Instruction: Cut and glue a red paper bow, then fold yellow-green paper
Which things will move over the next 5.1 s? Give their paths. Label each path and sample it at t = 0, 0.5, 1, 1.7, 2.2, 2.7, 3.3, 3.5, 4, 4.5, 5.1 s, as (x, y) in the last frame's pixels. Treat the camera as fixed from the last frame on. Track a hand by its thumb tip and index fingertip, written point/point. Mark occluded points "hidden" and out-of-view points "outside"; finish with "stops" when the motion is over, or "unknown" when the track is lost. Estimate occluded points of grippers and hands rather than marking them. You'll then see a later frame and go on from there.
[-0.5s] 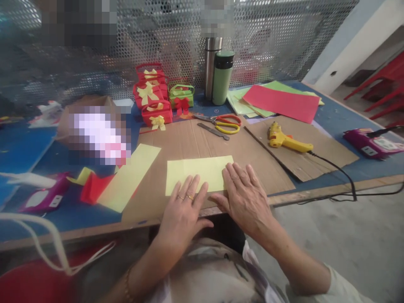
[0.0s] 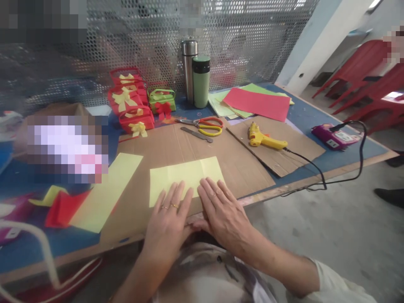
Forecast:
creased yellow-green paper sheet: (187, 181) (187, 181) (187, 181) (187, 181) (186, 181) (183, 188) (186, 193) (186, 194) (187, 195) (184, 188) (182, 185)
left hand: (200, 220)/(192, 190) (208, 223)/(202, 192) (174, 228)/(165, 203) (196, 225)/(189, 191) (193, 224)/(186, 195) (177, 210)/(182, 197) (179, 212)/(182, 202) (176, 214)/(181, 206) (176, 213)/(184, 211) (160, 209)/(165, 213) (159, 204)/(163, 207)
right hand: (191, 224)/(198, 189) (202, 220)/(206, 192) (204, 220)/(206, 191) (207, 218)/(208, 190) (203, 208)/(200, 192) (205, 208)/(201, 201) (214, 209)/(207, 202) (218, 212)/(210, 207) (218, 208)/(213, 209) (217, 199)/(212, 204) (215, 196)/(217, 207)

